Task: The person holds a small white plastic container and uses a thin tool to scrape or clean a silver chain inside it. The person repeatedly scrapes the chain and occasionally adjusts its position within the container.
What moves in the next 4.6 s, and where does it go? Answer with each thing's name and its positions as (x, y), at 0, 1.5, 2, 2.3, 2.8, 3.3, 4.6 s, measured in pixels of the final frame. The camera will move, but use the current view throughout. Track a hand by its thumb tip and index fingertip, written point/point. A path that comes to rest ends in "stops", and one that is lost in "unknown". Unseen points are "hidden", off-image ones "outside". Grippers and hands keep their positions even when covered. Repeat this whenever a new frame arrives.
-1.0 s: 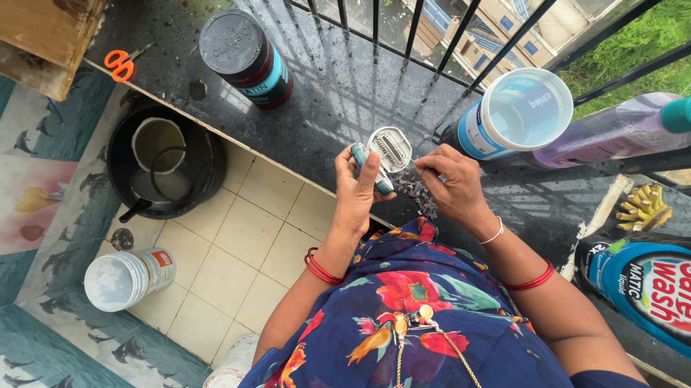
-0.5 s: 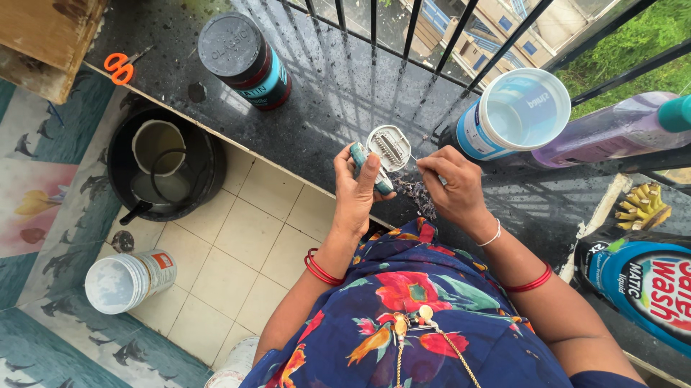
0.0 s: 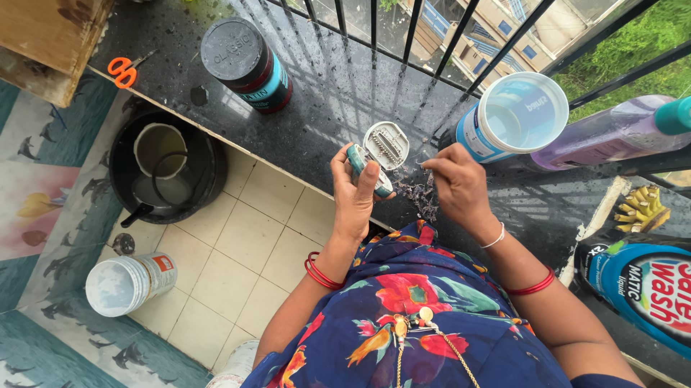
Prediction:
thin metal pick tool: (419, 165) (420, 168) (419, 164) (416, 163) (417, 162) (417, 164) (439, 157)
left hand: (371, 166)/(356, 145) (357, 162)/(345, 151) (358, 163)/(353, 144) (373, 166)/(362, 142) (378, 165)/(363, 142) (375, 163)/(362, 142) (363, 167)/(359, 147)
right hand: (434, 167)/(425, 164) (423, 177)/(427, 175) (426, 169)/(426, 166) (424, 170)/(421, 169) (425, 169)/(424, 165) (424, 171)/(420, 171) (445, 164)/(443, 162)

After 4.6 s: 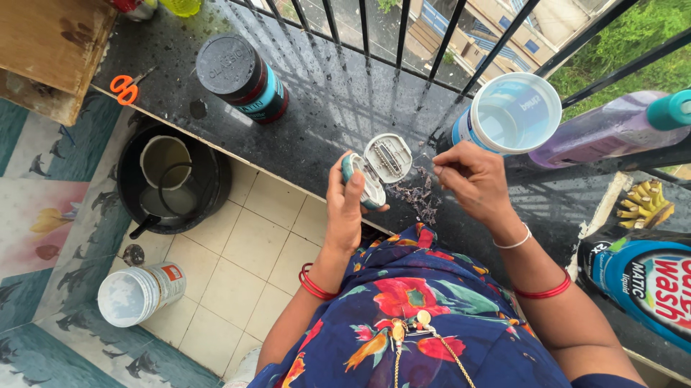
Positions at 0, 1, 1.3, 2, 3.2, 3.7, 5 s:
small white and teal hinged container: (376, 169) (388, 182) (389, 180) (389, 181) (393, 179) (387, 174) (390, 171)
thin metal pick tool: (432, 161) (414, 154) (411, 160) (409, 165) (414, 166) (432, 164) (421, 165)
left hand: (355, 175)/(353, 154) (371, 189)/(369, 163) (372, 186)/(370, 161) (366, 189)/(368, 161) (374, 189)/(370, 159) (370, 181)/(365, 154) (367, 177)/(368, 150)
right hand: (439, 168)/(436, 165) (422, 159)/(419, 158) (421, 166)/(418, 162) (419, 171)/(415, 166) (427, 171)/(420, 171) (442, 172)/(439, 171) (430, 172)/(426, 165)

